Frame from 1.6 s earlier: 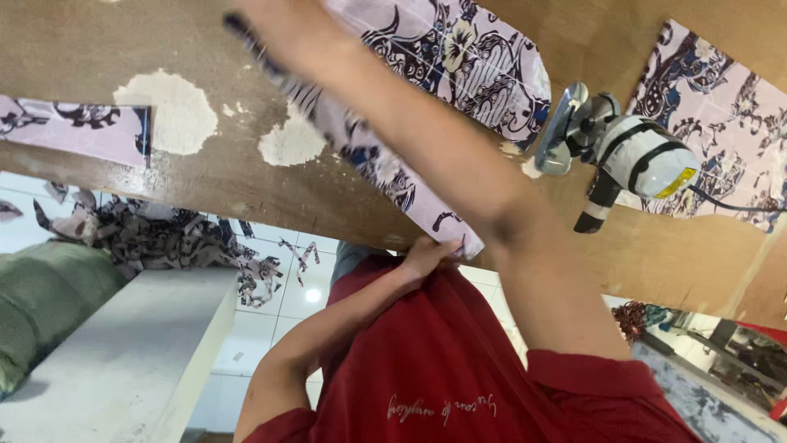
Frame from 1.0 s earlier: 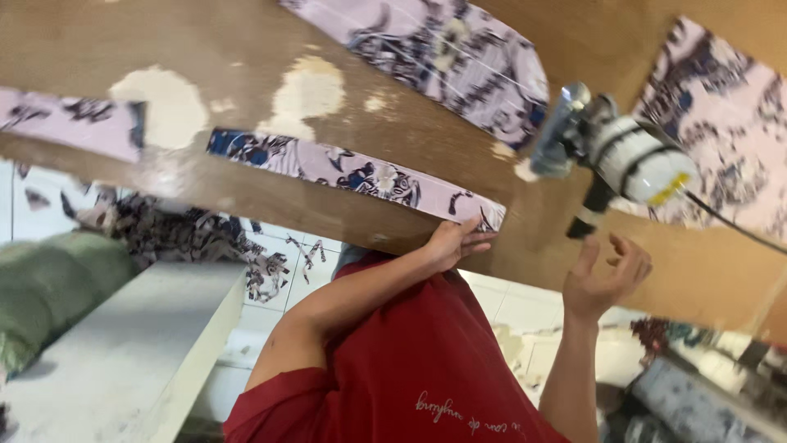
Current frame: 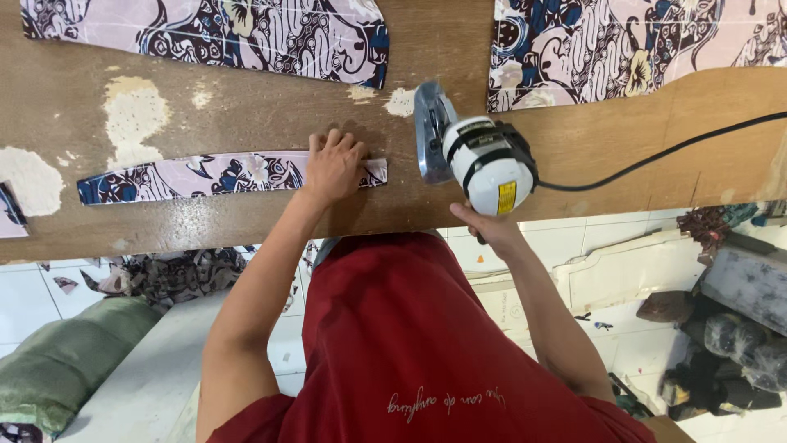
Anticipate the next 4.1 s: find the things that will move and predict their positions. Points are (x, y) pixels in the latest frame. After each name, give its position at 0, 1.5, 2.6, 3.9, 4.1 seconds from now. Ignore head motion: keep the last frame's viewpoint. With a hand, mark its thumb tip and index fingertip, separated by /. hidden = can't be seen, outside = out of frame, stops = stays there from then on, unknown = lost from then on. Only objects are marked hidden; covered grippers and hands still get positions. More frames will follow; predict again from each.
narrow pink batik strip with blue tip: (234, 174) (252, 180) (239, 162) (282, 186) (280, 186)
white electric fabric cutter: (477, 158) (445, 234) (474, 191) (428, 149) (416, 144)
left hand: (356, 170)/(360, 153) (373, 190)/(389, 164) (383, 186)/(390, 163) (355, 190)/(321, 178) (358, 190)/(323, 179)
right hand: (452, 206)/(464, 210) (424, 276)/(428, 258) (490, 235)/(485, 211) (454, 181)/(428, 156) (441, 179)/(414, 155)

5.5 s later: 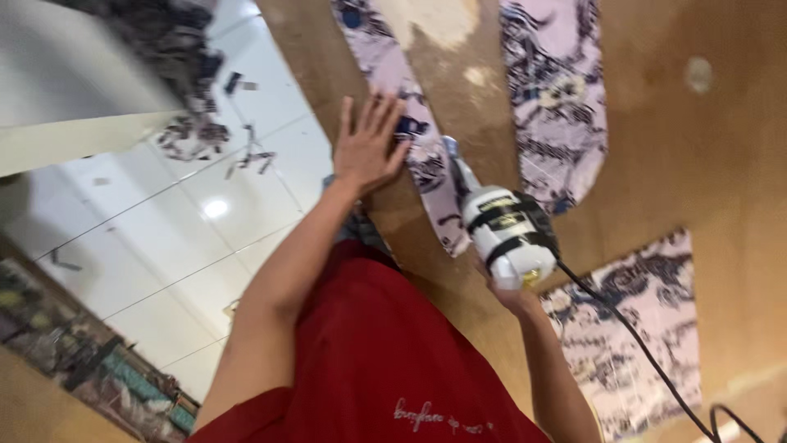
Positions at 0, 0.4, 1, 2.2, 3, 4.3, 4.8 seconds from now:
narrow pink batik strip with blue tip: (401, 108) (409, 110) (413, 110) (409, 103) (423, 119) (422, 114) (423, 124)
white electric fabric cutter: (502, 230) (500, 231) (499, 216) (503, 234) (502, 219) (496, 178) (495, 163)
left hand: (410, 146)/(401, 103) (415, 145)/(410, 103) (420, 147)/(420, 105) (425, 185)/(441, 158) (421, 149)/(429, 111) (411, 95)/(409, 53) (414, 108)/(411, 65)
right hand: (485, 283)/(492, 257) (478, 266)/(486, 242) (478, 247)/(483, 224) (488, 266)/(493, 246) (479, 249)/(482, 230) (476, 214)/(479, 193) (478, 202)/(481, 180)

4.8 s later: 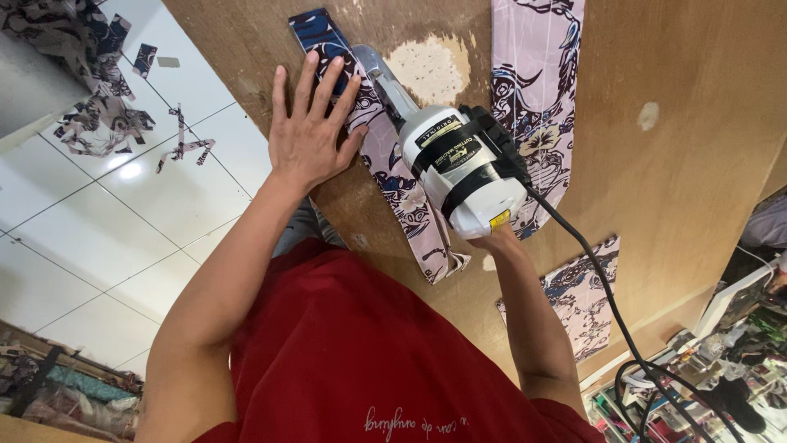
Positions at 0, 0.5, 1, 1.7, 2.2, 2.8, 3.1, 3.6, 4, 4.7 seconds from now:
narrow pink batik strip with blue tip: (378, 145) (376, 142) (378, 143) (381, 142) (384, 150) (396, 167) (412, 185) (412, 216) (440, 191) (440, 191)
white electric fabric cutter: (457, 164) (456, 141) (453, 123) (457, 106) (460, 100) (413, 73) (439, 95) (434, 244) (416, 263) (537, 204)
bunch of thin fabric trimmings: (455, 258) (455, 258) (455, 258) (455, 258) (455, 258) (455, 258) (455, 258) (455, 258) (429, 178) (445, 211)
left hand: (365, 127)/(354, 80) (374, 142)/(358, 80) (376, 143)/(357, 81) (369, 138)/(360, 85) (361, 127)/(358, 100) (349, 121)/(351, 96) (338, 114)/(330, 63) (343, 98)/(349, 45) (412, 162)/(426, 147) (410, 227)/(429, 208)
right hand: (445, 207)/(445, 183) (454, 193)/(453, 169) (457, 175)/(454, 147) (465, 151)/(466, 116) (479, 145)/(479, 106) (436, 139)/(440, 96) (429, 175)/(438, 143) (426, 270)/(434, 262) (395, 279)/(397, 278) (518, 216)/(499, 211)

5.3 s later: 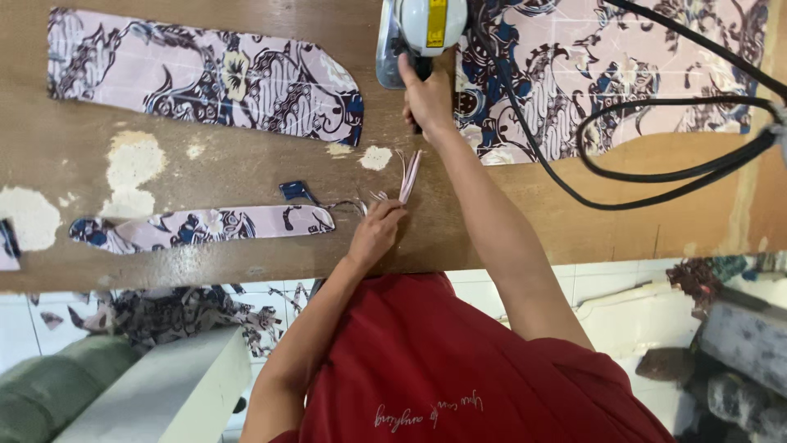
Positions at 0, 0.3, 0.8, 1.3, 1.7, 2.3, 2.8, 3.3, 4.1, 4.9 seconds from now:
narrow pink batik strip with blue tip: (203, 226) (203, 226) (203, 226) (203, 226) (189, 235) hidden outside outside outside outside
white electric fabric cutter: (424, 25) (450, 33) outside stops
bunch of thin fabric trimmings: (384, 199) (350, 198) (443, 260) (257, 361) hidden hidden hidden hidden hidden hidden
left hand: (390, 217)/(402, 206) (349, 197)/(324, 173) (417, 268)/(426, 254) (274, 350)/(252, 346) (264, 351)/(263, 343) outside outside outside outside outside
right hand: (401, 59)/(407, 73) (421, 111)/(445, 85) (456, 192)/(460, 173) (378, 209)/(382, 181) (348, 189)/(358, 177) outside outside outside outside outside

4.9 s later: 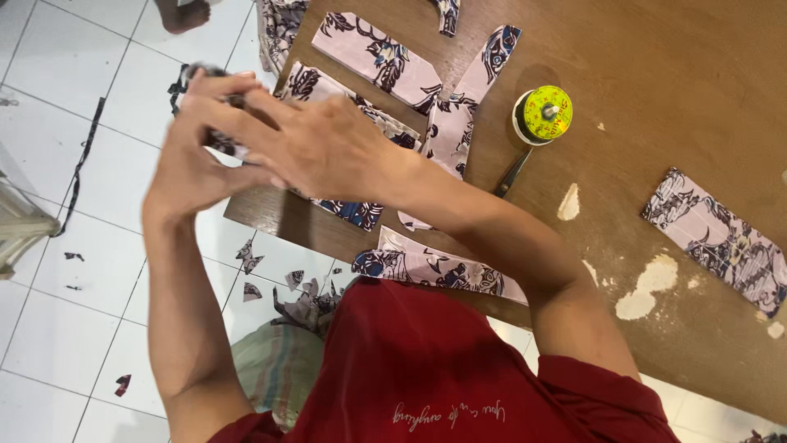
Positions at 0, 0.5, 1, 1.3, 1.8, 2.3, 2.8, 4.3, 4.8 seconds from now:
narrow pink batik strip with blue tip: (449, 272) (449, 272) (449, 272) (449, 272) (449, 272) (470, 287) (485, 290) (466, 214) (373, 119)
curved pink batik strip with square ends: (443, 256) (443, 256) (443, 256) (443, 256) (443, 256) (557, 291) (560, 292) (495, 206) (389, 114)
rectangular pink batik panel: (231, 121) (357, 206) (330, 163) (323, 141) (341, 137) (368, 148) stops
left hand: (283, 184)/(251, 109) (368, 242)/(367, 205) (235, 150)/(230, 135) (266, 93)/(260, 50) (370, 154)/(363, 122) (399, 274)/(384, 245) (405, 265)/(393, 262) (356, 177)/(340, 152) (234, 67)/(200, 12)
right hand: (256, 153)/(219, 94) (318, 173)/(290, 122) (426, 163)/(448, 132) (403, 186)/(431, 160) (574, 303)/(603, 296) (573, 323)/(584, 309) (572, 323)/(582, 321) (573, 265)/(574, 260) (484, 210)/(488, 198)

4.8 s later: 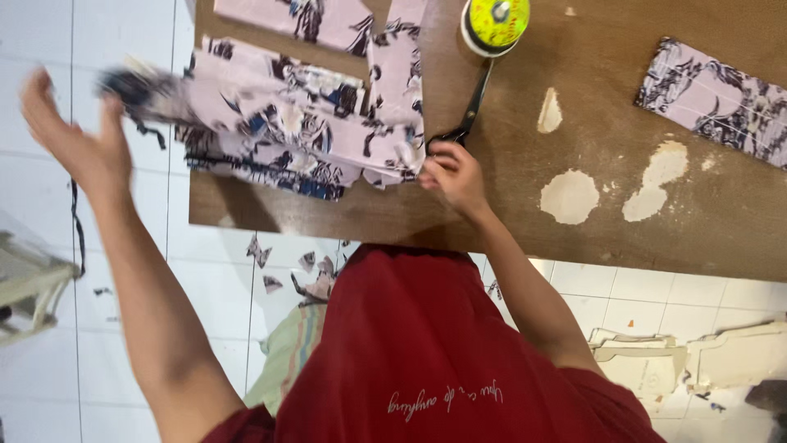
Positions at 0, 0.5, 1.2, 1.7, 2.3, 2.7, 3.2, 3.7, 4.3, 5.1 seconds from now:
narrow pink batik strip with blue tip: (277, 121) (329, 119) (329, 119) (329, 119) (329, 119) (329, 119) (329, 119) (329, 119) hidden hidden
curved pink batik strip with square ends: (280, 113) (335, 108) (335, 108) (335, 108) hidden hidden hidden hidden hidden hidden
wide batik piece with rounded corner: (716, 98) (716, 98) (716, 98) (716, 98) (716, 98) (716, 98) (716, 98) (786, 29) (743, 46) (743, 54)
left hand: (120, 121)/(52, 82) (430, 269)/(431, 258) (472, 305)/(463, 300) (594, 299)/(589, 291) (768, 213)/(764, 209) outside (727, 150)/(717, 146) (668, 32)/(652, 20) (648, 44)/(629, 49) (739, 97)/(746, 77)
right hand: (434, 167)/(437, 152) (516, 246)/(554, 227) (506, 269)/(535, 230) (625, 294)/(629, 276) (748, 278)/(750, 269) outside outside (780, 125)/outside (741, 101)/(758, 79) outside

